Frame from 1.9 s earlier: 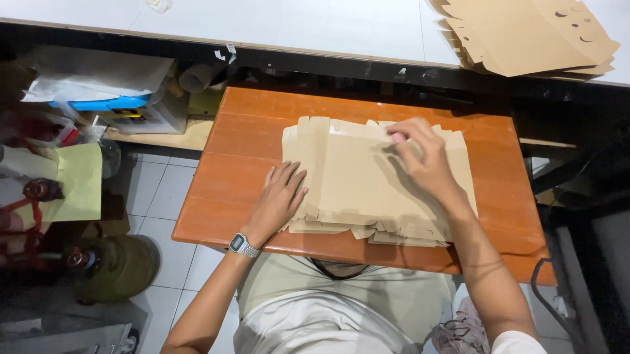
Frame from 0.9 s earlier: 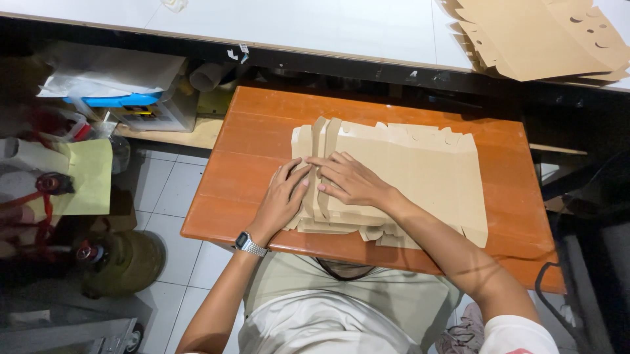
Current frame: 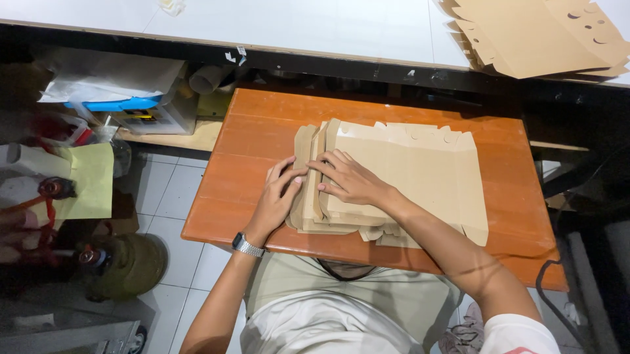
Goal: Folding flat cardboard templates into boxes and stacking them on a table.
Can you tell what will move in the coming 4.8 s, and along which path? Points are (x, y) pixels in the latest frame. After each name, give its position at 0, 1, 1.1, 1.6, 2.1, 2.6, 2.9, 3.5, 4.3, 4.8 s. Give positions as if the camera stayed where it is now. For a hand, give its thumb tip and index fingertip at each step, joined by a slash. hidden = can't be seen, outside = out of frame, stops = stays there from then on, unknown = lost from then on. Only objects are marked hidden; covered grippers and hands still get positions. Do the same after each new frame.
flat brown cardboard box template: (537, 33) (537, 33) (537, 33) (537, 33) (537, 33) (529, 25) (535, 21) (548, 12) (416, 167) (412, 184)
left hand: (299, 180)/(309, 170) (304, 182)/(310, 169) (301, 179)/(305, 168) (305, 183)/(309, 177) (314, 197)/(322, 183) (302, 190)/(313, 170) (303, 179)/(312, 175) (333, 146)/(330, 128) (313, 117)/(338, 139) (342, 162)/(350, 146)
right hand: (317, 187)/(305, 165) (316, 189)/(311, 170) (316, 188)/(310, 169) (317, 186)/(311, 170) (408, 100)/(401, 98) (536, 86)/(518, 52) (547, 82)/(523, 50) (571, 58)/(553, 29) (477, 160)/(469, 154) (509, 177)/(487, 167)

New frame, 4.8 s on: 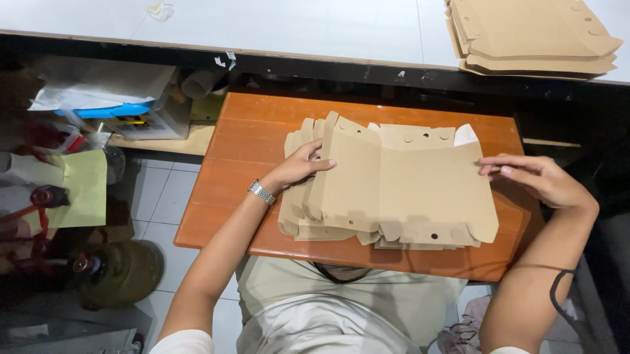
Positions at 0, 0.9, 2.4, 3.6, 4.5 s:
left hand: (335, 162)/(343, 146) (322, 158)/(315, 147) (301, 148)/(295, 145) (308, 155)/(309, 155) (298, 156)/(302, 156)
right hand: (501, 173)/(480, 164) (467, 180)/(472, 148) (361, 178)/(351, 174) (330, 178)/(325, 171) (330, 179)/(322, 166)

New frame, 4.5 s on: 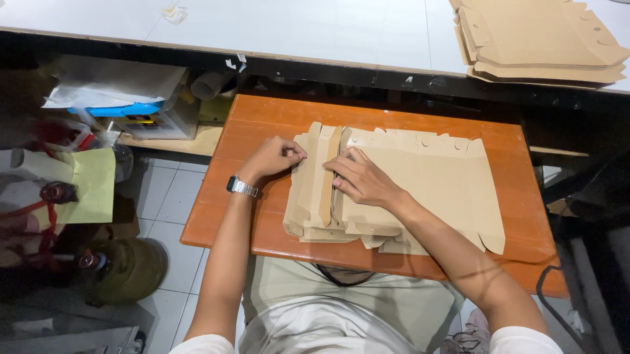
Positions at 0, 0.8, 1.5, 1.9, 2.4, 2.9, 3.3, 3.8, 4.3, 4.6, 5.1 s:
flat brown cardboard box template: (539, 31) (539, 31) (539, 31) (539, 31) (539, 31) (539, 31) (539, 31) (539, 31) (530, 3) outside outside
left hand: (301, 158)/(306, 158) (295, 163)/(302, 163) (293, 162)/(291, 160) (308, 175)/(304, 171) (306, 170)/(310, 171) (287, 155)/(283, 170) (321, 151)/(321, 142) (332, 180)/(334, 166) stops
right hand: (333, 181)/(325, 168) (330, 188)/(318, 172) (325, 197)/(313, 174) (326, 195)/(315, 175) (327, 194)/(315, 173) (325, 196)/(314, 176) (440, 85)/(438, 77) (492, 49)/(497, 48) (494, 49)/(497, 55) (514, 37)/(510, 47) (534, 5)/(519, 3)

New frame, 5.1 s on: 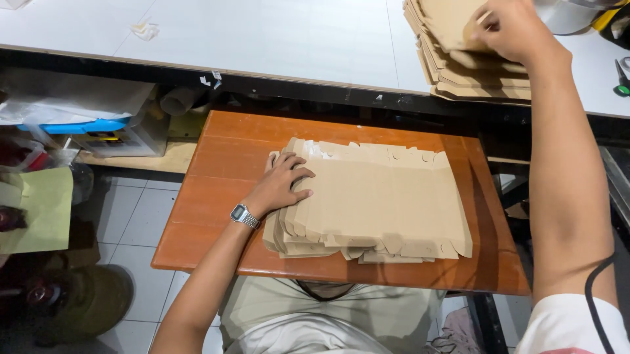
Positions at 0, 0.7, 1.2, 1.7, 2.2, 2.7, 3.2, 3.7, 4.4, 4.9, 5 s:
flat brown cardboard box template: (463, 18) (481, 2) (494, 5) (444, 95) (392, 192) (391, 199) stops
flat brown cardboard box template: hidden (486, 31) (486, 31) (486, 31) (486, 31) (486, 31) (486, 18) (485, 16) (486, 20) stops
left hand: (311, 193)/(313, 179) (477, 103)/(480, 60) (487, 100)/(478, 66) (450, 53)/(447, 45) (315, 162)/(311, 151) (316, 163)/(316, 144) stops
right hand: (485, 33)/(473, 31) (519, 5)/(519, 11) (510, 2)/outside unknown

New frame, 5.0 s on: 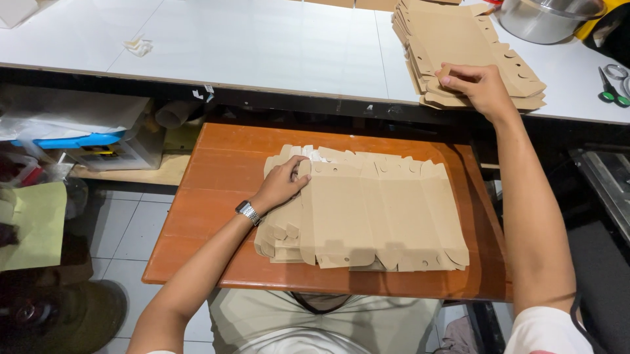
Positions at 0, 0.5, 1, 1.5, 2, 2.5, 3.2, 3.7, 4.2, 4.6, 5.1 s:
flat brown cardboard box template: (381, 214) (380, 214) (382, 215) (378, 212) (321, 227) (327, 228) (328, 230) (335, 222) (335, 220) (356, 224) (339, 226)
flat brown cardboard box template: (462, 45) (460, 43) (458, 42) (474, 51) (391, 214) (402, 209) (408, 210) (410, 207) (412, 208) (419, 207) (412, 209)
left hand: (307, 177)/(307, 160) (307, 177)/(307, 160) (307, 177)/(306, 160) (308, 173)/(305, 166) (313, 178)/(318, 172) (321, 187)/(322, 184) (323, 192)/(322, 184) (323, 181)/(326, 178) (321, 188)/(325, 181) (316, 192)/(308, 183) (321, 191)/(329, 185)
right hand: (442, 80)/(439, 70) (435, 87)/(434, 77) (438, 79)/(454, 70) (527, 71)/(506, 56) (486, 240)/(460, 232) (323, 230)/(328, 186) (341, 205)/(335, 201) (358, 178)/(350, 171) (346, 186)/(343, 184) (364, 179)/(364, 175) (350, 185)/(339, 182)

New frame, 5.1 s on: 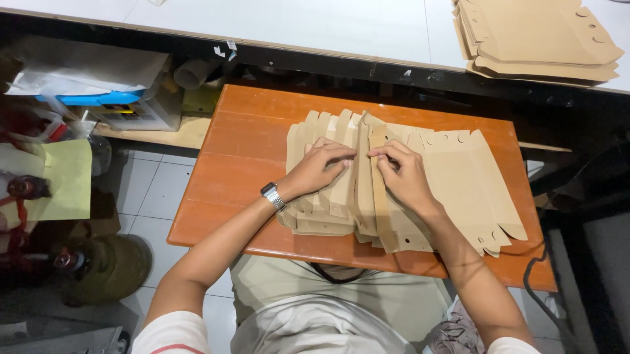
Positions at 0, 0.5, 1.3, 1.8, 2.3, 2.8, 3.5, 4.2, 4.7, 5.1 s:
flat brown cardboard box template: (366, 202) (359, 207) (358, 213) (358, 213) (360, 213) stops
flat brown cardboard box template: (448, 189) (445, 192) (444, 193) (444, 193) (445, 193) (434, 195) stops
flat brown cardboard box template: (535, 29) (535, 29) (535, 29) (535, 29) (535, 29) (535, 29) (539, 5) outside (462, 103) (396, 196)
left hand: (347, 164)/(356, 157) (347, 173)/(352, 171) (313, 144)/(326, 129) (302, 139)/(315, 125) (300, 137)/(309, 126) (307, 135)/(320, 130) (313, 144)/(321, 145) (315, 144)/(321, 145) (319, 134)/(329, 136) (317, 128)/(325, 133)
right hand: (380, 158)/(368, 155) (351, 175)/(363, 145) (354, 174)/(365, 148) (355, 174)/(364, 148) (356, 174)/(364, 149) (424, 96)/(420, 103) (489, 55)/(498, 46) (517, 53)/(516, 65) unknown

